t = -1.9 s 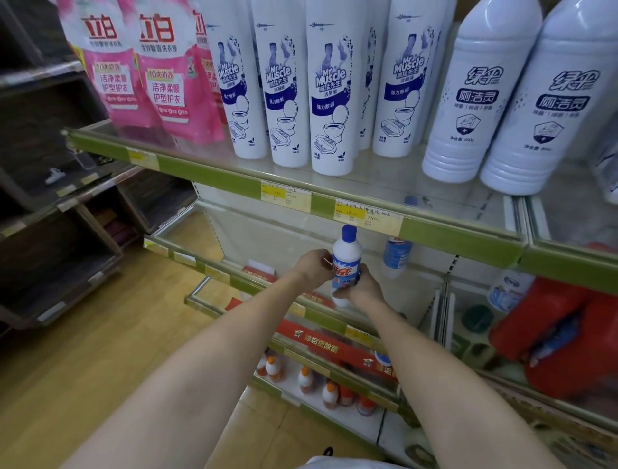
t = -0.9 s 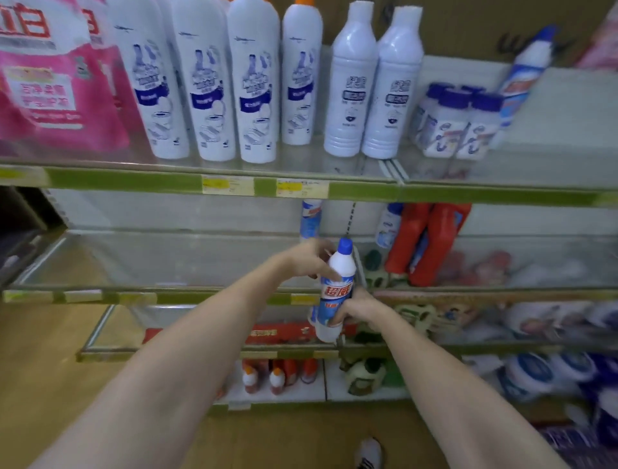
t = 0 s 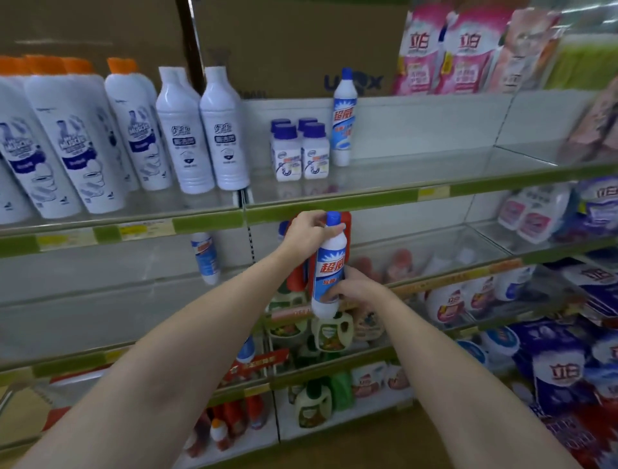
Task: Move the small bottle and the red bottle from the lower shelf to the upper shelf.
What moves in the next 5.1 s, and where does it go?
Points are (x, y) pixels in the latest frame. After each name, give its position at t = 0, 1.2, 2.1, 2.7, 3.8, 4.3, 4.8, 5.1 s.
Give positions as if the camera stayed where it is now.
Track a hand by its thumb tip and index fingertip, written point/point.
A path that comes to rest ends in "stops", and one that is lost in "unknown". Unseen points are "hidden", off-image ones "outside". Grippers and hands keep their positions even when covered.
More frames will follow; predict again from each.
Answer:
tall white cleaner bottle with blue cap: (329, 267) (359, 129) (352, 126) (354, 125) (349, 128) (349, 128) (349, 128) hidden
left hand: (346, 227)/(340, 228) (360, 72)/(358, 63) (355, 77)/(353, 74) (354, 89)/(346, 83) (272, 197)/(280, 199) (191, 297)/(197, 298) (194, 280)/(196, 280) (192, 275)/(196, 274)
right hand: (322, 299)/(322, 276) (352, 160)/(356, 150) (343, 153)/(355, 146) (345, 155)/(359, 152) (310, 243)/(312, 243) (244, 321)/(247, 319) (232, 288)/(230, 287) (222, 280)/(221, 275)

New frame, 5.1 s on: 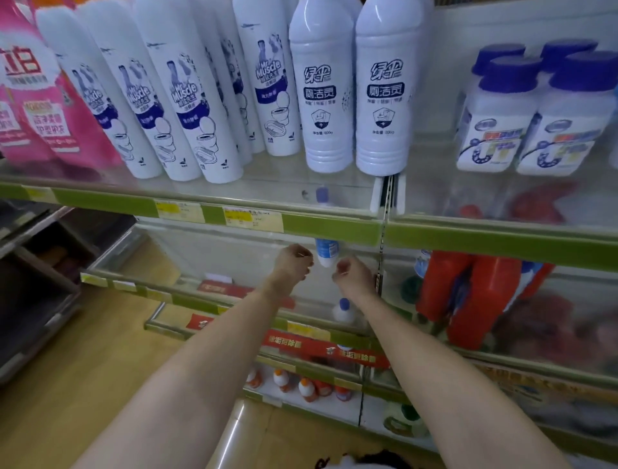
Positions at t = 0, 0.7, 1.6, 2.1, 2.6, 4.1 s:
tall white cleaner bottle with blue cap: (326, 244) (328, 243) (315, 264) (316, 265) (312, 266) (313, 368)
left hand: (305, 261)/(310, 260) (315, 275)/(317, 252) (293, 299)/(301, 286) (298, 282)/(304, 271) (317, 288)/(309, 263) (352, 352)/(339, 322)
right hand: (337, 275)/(338, 267) (333, 277)/(338, 252) (316, 299)/(328, 281) (314, 301)/(326, 282) (304, 302)/(321, 284) (285, 415)/(305, 378)

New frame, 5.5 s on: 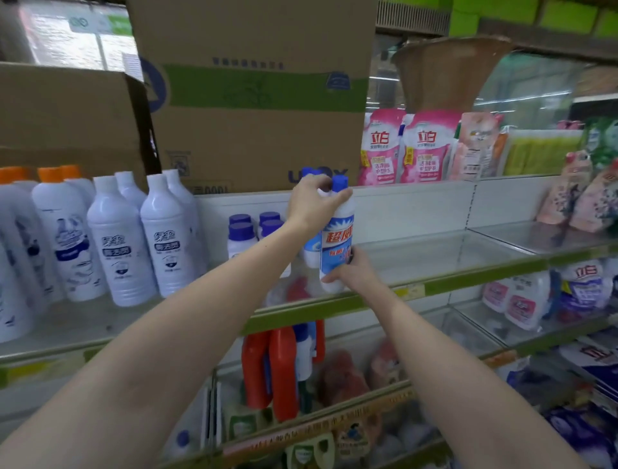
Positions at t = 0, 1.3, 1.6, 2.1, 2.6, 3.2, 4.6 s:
tall white cleaner bottle with blue cap: (337, 235) (320, 225) stops
left hand: (349, 189)/(339, 192) (325, 218)/(313, 197) (319, 262)/(313, 259) (285, 371)/(286, 376) (270, 401)/(275, 409) (318, 382)/(323, 386) (309, 382)/(310, 383)
right hand: (321, 279)/(334, 258) (324, 271)/(334, 259) (331, 283)/(339, 277) (316, 381)/(316, 376) (318, 413)/(316, 410) (341, 378)/(340, 376) (299, 341)/(296, 324)

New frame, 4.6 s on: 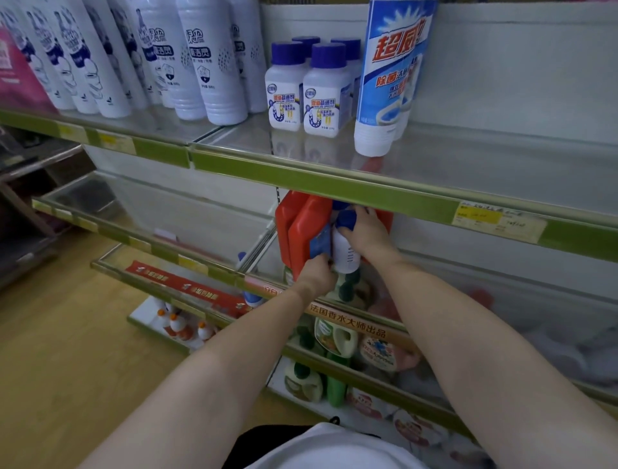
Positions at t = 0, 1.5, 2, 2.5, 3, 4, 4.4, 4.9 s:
small white bottle with blue cap: (346, 244) (318, 283) (285, 289) (263, 302) (311, 221) (471, 89) (479, 82) (480, 77)
left hand: (330, 269)/(331, 271) (320, 308)/(326, 286) (285, 321)/(302, 300) (260, 341)/(281, 319) (317, 266)/(322, 225) (488, 133)/(472, 112) (496, 118)/(461, 103) (485, 105)/(470, 100)
right hand: (340, 226)/(350, 209) (310, 244)/(340, 248) (281, 235)/(325, 251) (266, 249)/(290, 258) (316, 146)/(349, 166) (461, 29)/(492, 39) (466, 37)/(503, 45) (469, 35)/(513, 38)

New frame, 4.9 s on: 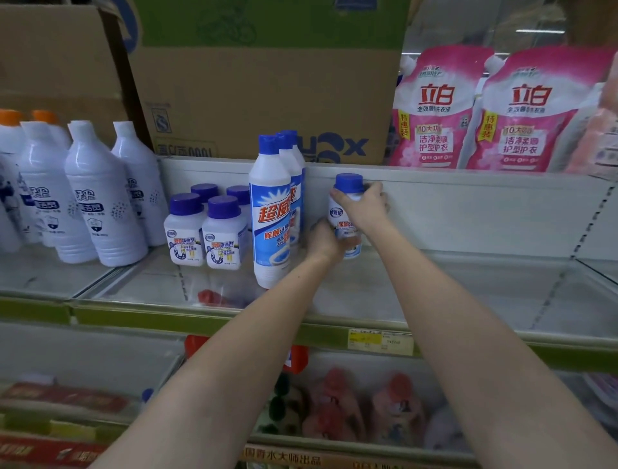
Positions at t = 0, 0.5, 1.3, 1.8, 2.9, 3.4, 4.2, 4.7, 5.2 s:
red angled-neck cleaner bottle: (185, 379) (185, 379) (185, 379) (185, 379) (229, 366) (223, 374) (160, 423) outside outside
left hand: (356, 235)/(344, 231) (341, 251)/(335, 250) (229, 382)/(216, 395) outside (238, 395)/(217, 366) (220, 409)/(211, 374) (147, 442)/(148, 427) outside outside
right hand: (332, 190)/(363, 188) (338, 210)/(368, 206) (267, 372)/(270, 377) (200, 440)/(195, 445) (240, 391)/(247, 375) (232, 410)/(238, 364) outside/(203, 423) outside outside

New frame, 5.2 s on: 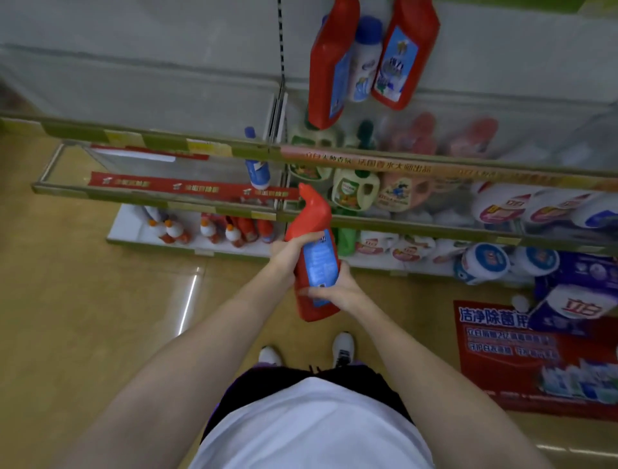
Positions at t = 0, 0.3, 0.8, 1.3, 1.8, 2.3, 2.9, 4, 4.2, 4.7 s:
red angled-neck cleaner bottle: (315, 256) (326, 256) (332, 275) (330, 304) (344, 312) (353, 301) (351, 287) outside outside outside
left hand: (329, 238)/(316, 239) (334, 245)/(316, 242) (316, 240)/(319, 248) (311, 246)/(320, 265) (318, 229)/(324, 247) (321, 207)/(311, 226) (315, 191)/(302, 196) outside unknown
right hand: (301, 292)/(327, 268) (294, 298)/(337, 264) (319, 268)/(320, 273) (331, 268)/(319, 286) (339, 265)/(320, 287) (337, 249)/(316, 274) (332, 230)/(321, 249) outside outside outside

